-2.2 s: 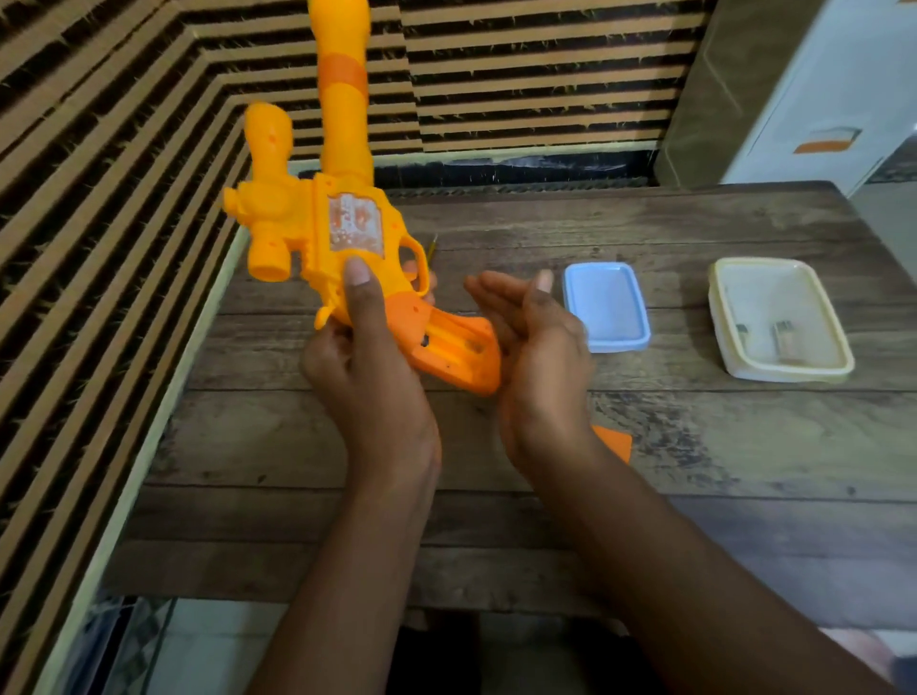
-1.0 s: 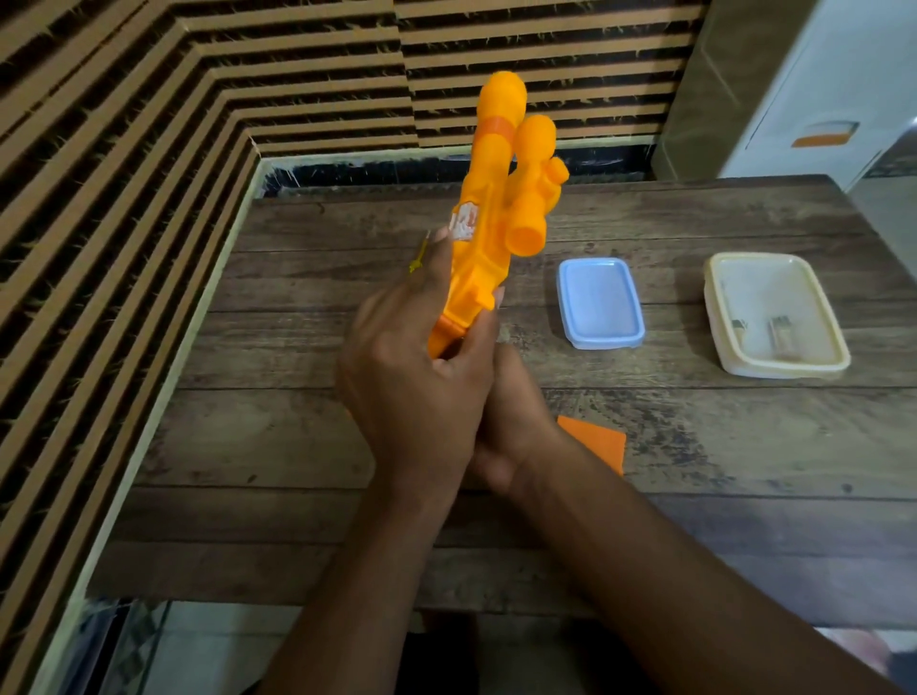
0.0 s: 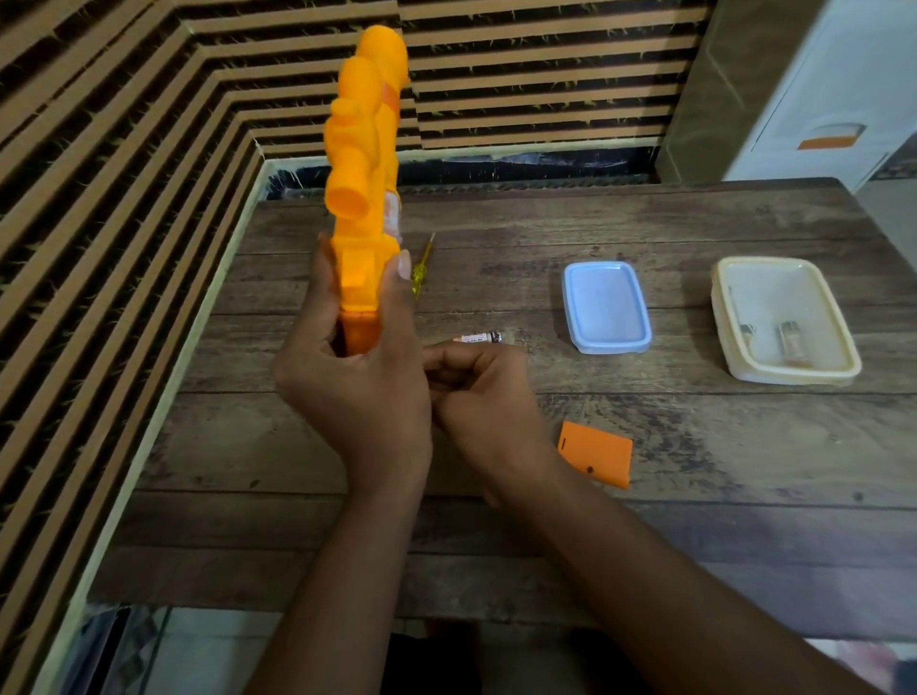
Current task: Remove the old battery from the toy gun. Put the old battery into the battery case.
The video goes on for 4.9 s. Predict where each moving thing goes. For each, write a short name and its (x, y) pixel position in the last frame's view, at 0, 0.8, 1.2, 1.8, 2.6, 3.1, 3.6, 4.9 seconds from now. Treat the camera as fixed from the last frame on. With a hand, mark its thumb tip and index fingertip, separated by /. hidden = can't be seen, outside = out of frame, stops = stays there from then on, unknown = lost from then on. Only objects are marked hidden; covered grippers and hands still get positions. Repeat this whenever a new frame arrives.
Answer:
orange and yellow toy gun: (367, 222) (344, 223) (307, 263) (325, 312) (322, 347) stops
blue plastic lid: (606, 304) (606, 304) (606, 304) (606, 304) (606, 304) (606, 304) (606, 304) (506, 236)
small white plastic container: (606, 312) (606, 312) (606, 312) (606, 312) (606, 312) (606, 312) (606, 312) (494, 259)
AA battery: hidden (416, 378) (468, 350) (476, 391) (478, 378) (482, 371) (498, 368) (498, 368)
left hand: (393, 258)/(344, 239) (358, 262)/(361, 274) (291, 286)/(318, 295) (313, 325)/(325, 333) (349, 366)/(293, 385) (424, 303)/(390, 282) (493, 293)/(490, 284) (505, 259)/(496, 234)
right hand: (411, 392)/(395, 365) (418, 389)/(411, 379) (489, 360)/(479, 345) (487, 394)/(485, 386) (497, 385)/(485, 369) (508, 377)/(490, 355) (552, 345)/(570, 297) (553, 265)/(516, 278)

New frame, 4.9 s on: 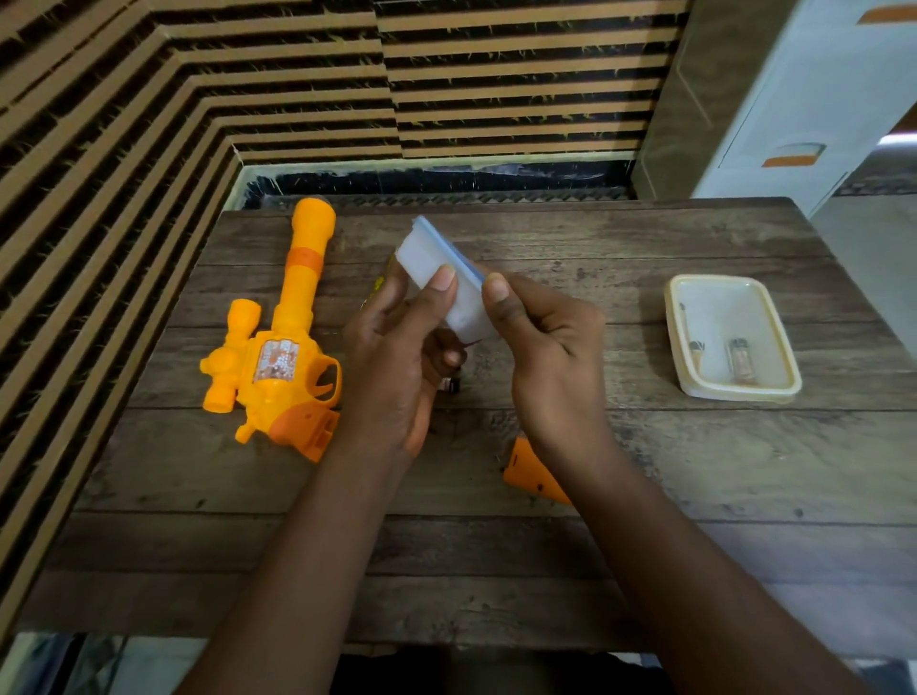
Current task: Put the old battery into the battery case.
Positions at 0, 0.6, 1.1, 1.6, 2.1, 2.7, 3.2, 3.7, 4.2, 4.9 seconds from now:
blue plastic lid: (454, 255) (428, 253) (438, 253) (468, 247) (585, 237) (591, 246) (604, 246) (516, 263) (456, 281) (467, 277)
small white plastic container: (440, 278) (425, 279) (432, 282) (477, 279) (567, 302) (590, 342) (611, 325) (577, 316) stops
left hand: (450, 279)/(448, 252) (414, 263)/(437, 253) (410, 259)/(446, 248) (458, 244)/(471, 244) (502, 271)/(549, 280) (547, 320)/(547, 328) (572, 305)/(559, 350) (483, 356)/(467, 327) (457, 371)/(455, 330) (487, 355)/(481, 315)
right hand: (499, 285)/(465, 297) (513, 315)/(477, 265) (533, 316)/(485, 265) (578, 324)/(520, 257) (657, 257)/(641, 226) (651, 265)/(637, 232) (660, 260)/(648, 229) (570, 280)/(559, 259) (486, 304)/(479, 281) (577, 347)/(579, 341)

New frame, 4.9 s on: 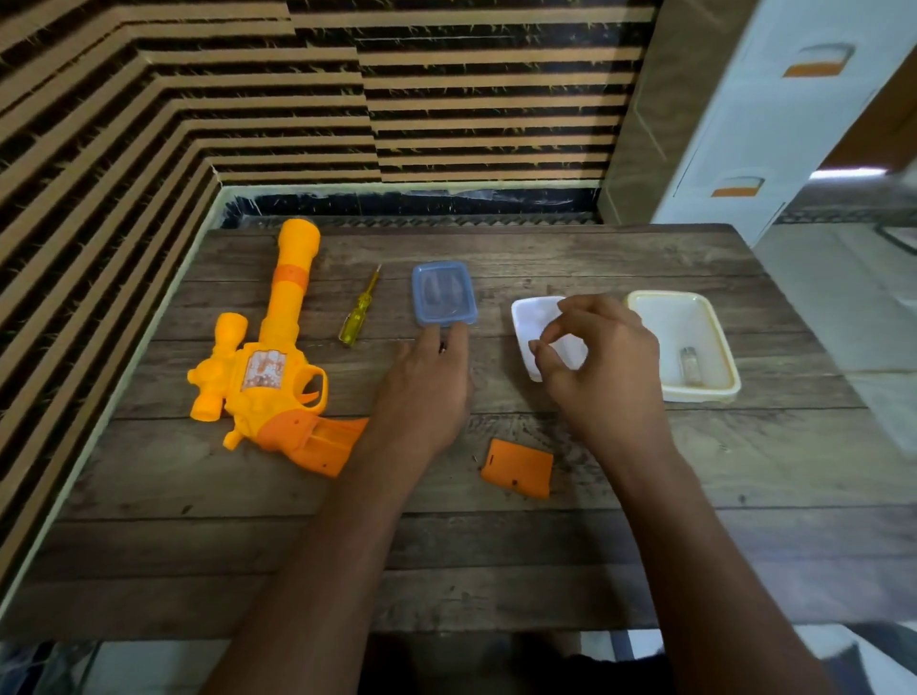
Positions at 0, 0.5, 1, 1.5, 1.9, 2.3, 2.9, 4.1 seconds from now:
small white plastic container: (545, 334) (557, 335) (546, 340) (546, 349) (556, 351) (557, 352) (551, 354) (544, 350)
AA battery: hidden hidden hidden (530, 320) (528, 325) (527, 330) (525, 337) (520, 344)
left hand: (465, 364)/(459, 327) (482, 367)/(468, 332) (500, 371)/(491, 357) (530, 327)/(526, 314) (528, 342)/(534, 332) (522, 345)/(543, 317) (515, 347)/(534, 311) (473, 337)/(441, 338)
right hand: (546, 354)/(548, 349) (566, 350)/(570, 312) (553, 350)/(563, 317) (562, 356)/(549, 321) (572, 357)/(547, 350) (566, 352)/(541, 346) (573, 359)/(542, 349) (575, 361)/(555, 341)

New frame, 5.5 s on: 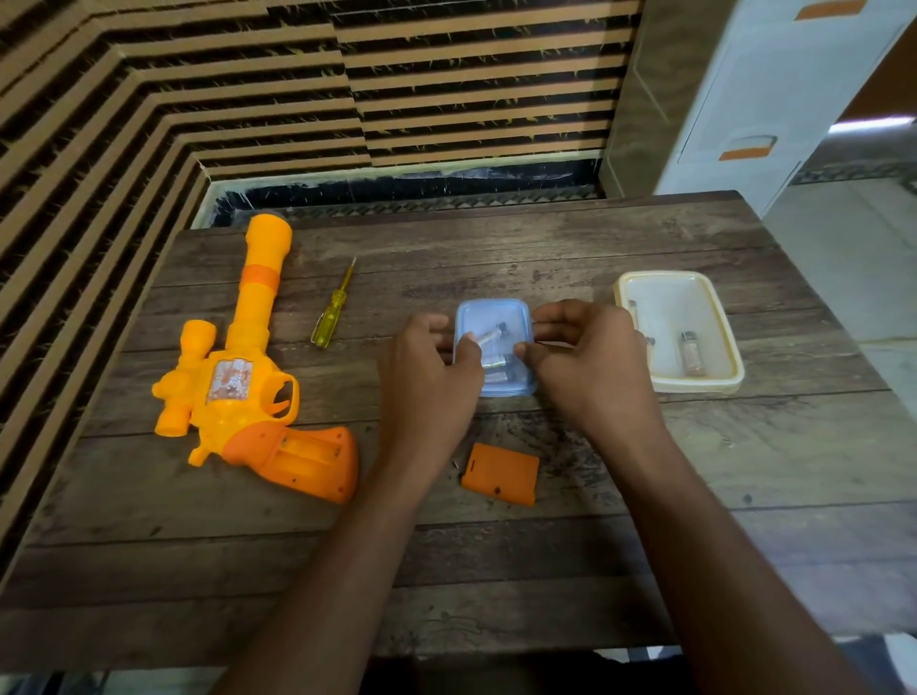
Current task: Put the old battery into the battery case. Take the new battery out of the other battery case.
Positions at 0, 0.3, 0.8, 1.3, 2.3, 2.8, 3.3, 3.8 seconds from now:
blue plastic lid: (494, 344) (489, 346) (477, 323) (485, 336) (497, 317) (514, 280) (525, 266) (533, 275)
small white plastic container: (494, 353) (487, 354) (473, 331) (484, 345) (497, 322) (515, 287) (526, 272) (533, 284)
large white plastic container: (679, 338) (679, 338) (679, 338) (679, 338) (679, 338) (679, 338) (679, 338) (665, 312)
translucent beige lid: (681, 328) (681, 328) (681, 328) (681, 328) (681, 328) (681, 328) (681, 328) (676, 302)
AA battery: (494, 377) (487, 377) (485, 359) (489, 374) (495, 361) (513, 306) (520, 297) (527, 300)
AA battery: (494, 364) (487, 366) (481, 347) (487, 362) (493, 351) (509, 297) (517, 286) (523, 289)
AA battery: (491, 337) (484, 333) (472, 314) (485, 351) (492, 340) (507, 287) (512, 273) (518, 276)
left hand: (466, 329)/(451, 314) (450, 336)/(470, 335) (435, 289)/(464, 317) (430, 291)/(463, 324) (442, 289)/(451, 300) (503, 332)/(481, 286) (505, 326)/(485, 270) (491, 324)/(477, 281)
right hand: (520, 345)/(526, 316) (507, 350)/(525, 317) (512, 332)/(518, 300) (504, 329)/(500, 329) (509, 313)/(519, 307) (533, 318)/(539, 281) (563, 308)/(570, 263) (620, 351)/(650, 294)

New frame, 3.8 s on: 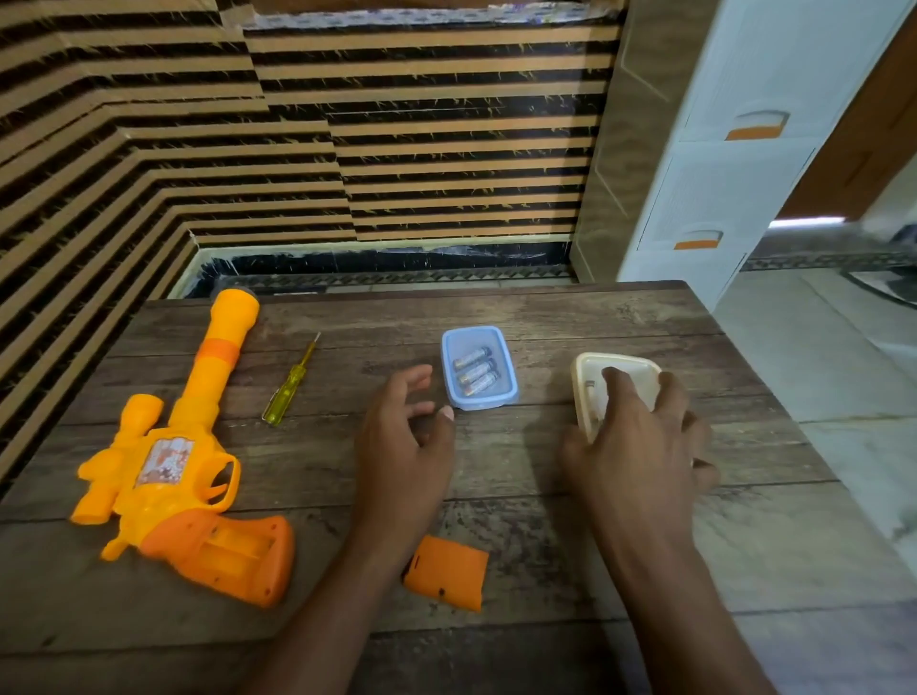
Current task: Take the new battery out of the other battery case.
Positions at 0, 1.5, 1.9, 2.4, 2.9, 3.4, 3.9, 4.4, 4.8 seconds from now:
large white plastic container: (613, 400) (385, 380) (370, 377) (353, 388) (372, 383) (380, 393) (397, 394) (414, 392) (534, 388)
translucent beige lid: (623, 390) (408, 353) (385, 340) (371, 349) (424, 334) (515, 317) (567, 359) (552, 351) (552, 351)
AA battery: hidden hidden hidden hidden (374, 380) (403, 392) (419, 393) (427, 389) (519, 407)
pair of AA batteries: hidden hidden hidden hidden (382, 404) (391, 426) (412, 423) (427, 421) (525, 424)
left hand: (445, 406)/(433, 363) (377, 348)/(424, 354) (352, 345)/(409, 348) (330, 347)/(390, 357) (338, 355)/(399, 361) (339, 371)/(414, 380) (362, 375)/(434, 387) (380, 363)/(455, 378) (534, 365)/(540, 397)
right hand: (574, 436)/(601, 379) (434, 421)/(440, 370) (470, 412)/(439, 365) (434, 423)/(409, 383) (512, 390)/(481, 339) (594, 352)/(588, 335) (626, 410)/(606, 360) (580, 365)/(572, 336) (566, 361)/(518, 356)

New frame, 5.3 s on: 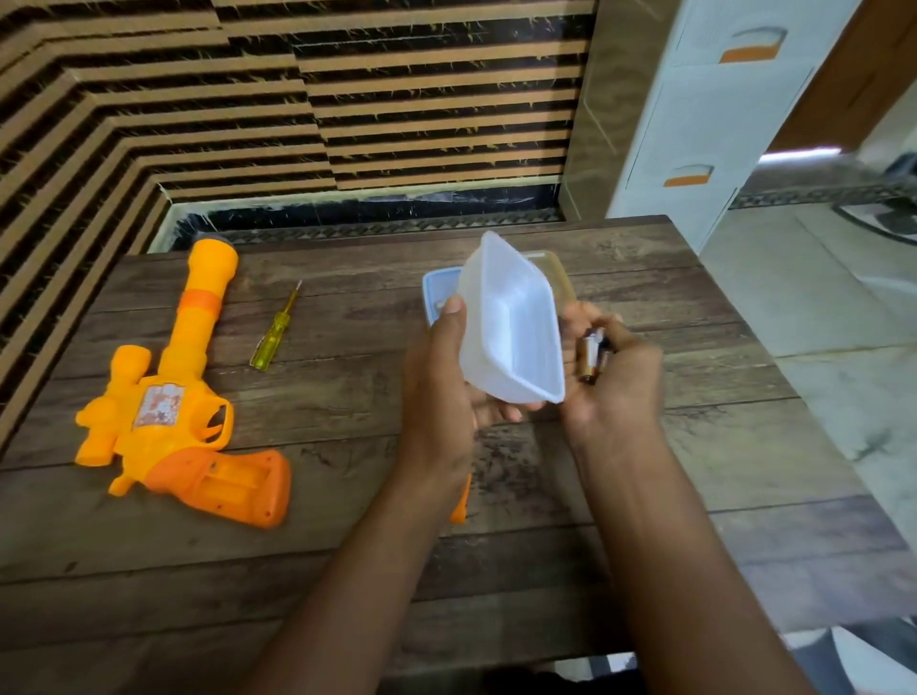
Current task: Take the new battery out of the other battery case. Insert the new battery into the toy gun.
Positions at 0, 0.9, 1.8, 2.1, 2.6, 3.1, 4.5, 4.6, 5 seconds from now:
orange and yellow toy gun: (160, 407) (160, 407) (160, 407) (160, 407) (170, 401) (192, 380) (178, 380) (178, 381) (186, 370)
large white plastic container: (509, 321) (559, 395) stops
AA battery: (587, 357) (604, 307) (361, 379) (300, 413) (311, 411) (291, 408) (245, 442) (247, 441) (279, 410)
pair of AA batteries: (599, 358) (612, 334) (383, 408) (330, 437) (342, 432) (342, 394) hidden hidden (336, 398)
left hand: (457, 302)/(502, 317) (530, 381)/(526, 433) (277, 366)/(284, 360) (224, 401)/(166, 361) (219, 397)/(103, 377) (241, 368)/(168, 380) (209, 356)/(153, 375) (215, 356)/(154, 375) (218, 349)/(183, 371)
right hand: (587, 320)/(589, 309) (607, 298)/(597, 278) (378, 333)/(365, 383) (307, 368)/(298, 416) (320, 363)/(315, 414) (297, 362)/(291, 397) (234, 440)/(261, 429) (233, 442)/(259, 427) (265, 374)/(245, 356)

